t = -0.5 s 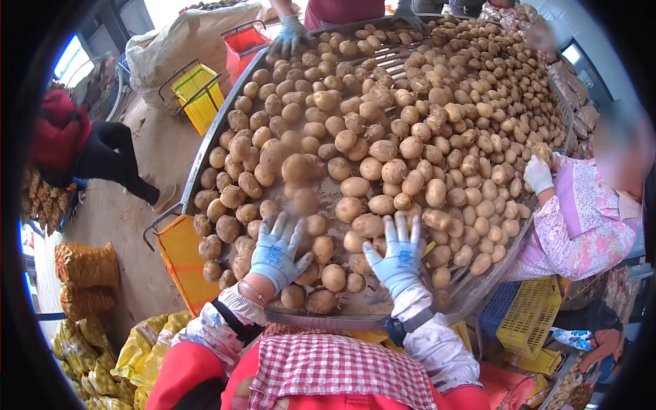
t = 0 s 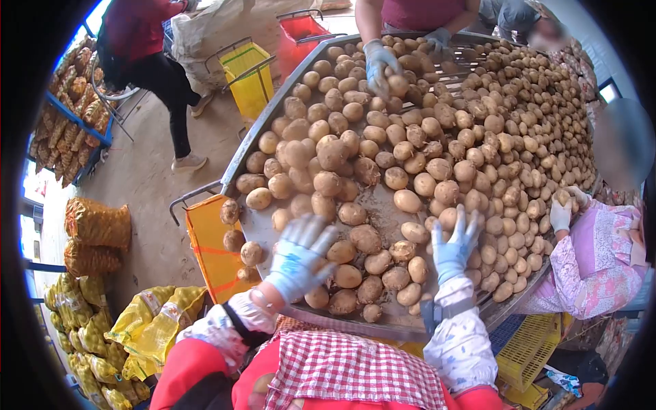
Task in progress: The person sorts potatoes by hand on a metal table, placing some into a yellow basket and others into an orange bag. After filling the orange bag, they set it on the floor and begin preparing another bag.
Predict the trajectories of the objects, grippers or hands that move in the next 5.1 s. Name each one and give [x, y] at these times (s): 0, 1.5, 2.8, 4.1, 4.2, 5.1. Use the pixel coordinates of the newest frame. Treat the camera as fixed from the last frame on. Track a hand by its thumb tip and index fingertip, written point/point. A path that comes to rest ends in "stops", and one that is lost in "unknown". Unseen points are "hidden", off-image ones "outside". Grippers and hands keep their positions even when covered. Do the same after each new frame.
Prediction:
large rough brown potato: hidden hidden [383, 253] [413, 284] [424, 289] [403, 297]
left hand: [330, 259]/[329, 229] [328, 181]/[340, 160] [389, 274]/[387, 216] [325, 248]/[327, 217] [324, 232]/[322, 201] [394, 273]/[401, 282]
right hand: [432, 227]/[457, 206] [348, 214]/[361, 194] [364, 269]/[393, 239] [436, 282]/[405, 276] [447, 283]/[406, 284] [428, 293]/[395, 302]

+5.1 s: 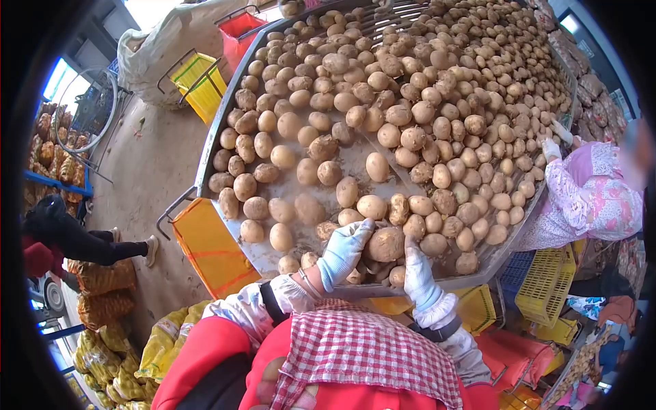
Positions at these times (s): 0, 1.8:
left hand: [369, 221]/[381, 230] [363, 218]/[355, 191]
right hand: [411, 234]/[381, 252] [498, 246]/[488, 246]

